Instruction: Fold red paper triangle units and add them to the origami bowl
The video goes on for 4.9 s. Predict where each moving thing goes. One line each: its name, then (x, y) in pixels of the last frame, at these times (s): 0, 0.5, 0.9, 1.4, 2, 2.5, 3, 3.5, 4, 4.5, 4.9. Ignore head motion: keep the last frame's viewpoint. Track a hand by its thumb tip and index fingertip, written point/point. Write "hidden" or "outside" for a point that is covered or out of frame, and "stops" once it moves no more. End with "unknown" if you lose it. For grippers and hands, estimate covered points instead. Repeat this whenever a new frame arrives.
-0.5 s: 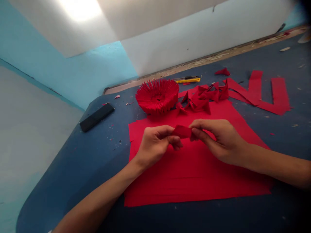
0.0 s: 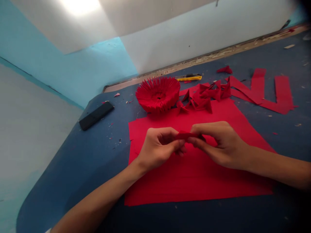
left hand: (197, 142)/(185, 145) (189, 131)/(175, 126) (190, 133)/(181, 135) (186, 146)/(185, 146) (183, 147)/(186, 149) (184, 148)/(184, 149) (182, 149)/(184, 148) (182, 148)/(184, 150) (185, 145)/(184, 147) (190, 141)/(186, 141) (188, 135)/(187, 139)
right hand: (187, 138)/(192, 146) (191, 138)/(187, 140) (192, 137)/(187, 144) (190, 137)/(189, 143) (188, 138)/(188, 141) (188, 138)/(188, 142) (189, 138)/(190, 141) (189, 136)/(190, 135) (192, 137)/(192, 135) (189, 131)/(192, 135) (191, 135)/(195, 137)

